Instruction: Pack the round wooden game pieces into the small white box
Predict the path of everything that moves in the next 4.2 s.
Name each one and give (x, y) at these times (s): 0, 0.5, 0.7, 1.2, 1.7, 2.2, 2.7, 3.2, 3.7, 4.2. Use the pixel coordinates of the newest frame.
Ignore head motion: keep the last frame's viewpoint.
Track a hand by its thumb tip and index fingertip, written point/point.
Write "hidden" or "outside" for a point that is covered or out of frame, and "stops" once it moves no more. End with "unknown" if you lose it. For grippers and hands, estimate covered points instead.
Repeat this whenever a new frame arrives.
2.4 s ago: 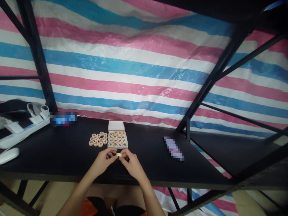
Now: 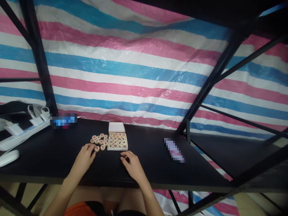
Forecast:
left hand: (95, 150)/(97, 147) (112, 160)/(115, 155) (117, 162)/(121, 159) (116, 156)/(116, 155) (117, 158)/(116, 159) (118, 158)/(120, 159) (118, 158)/(119, 158) (118, 160)/(118, 161) (116, 158)/(118, 158) (115, 155)/(118, 155)
right hand: (123, 158)/(120, 156) (119, 161)/(117, 158) (119, 161)/(117, 160) (118, 158)/(118, 159) (119, 158)/(118, 155) (120, 159)/(120, 163) (119, 158)/(119, 154) (120, 160)/(118, 160) (119, 158)/(117, 157) (117, 160)/(116, 156)

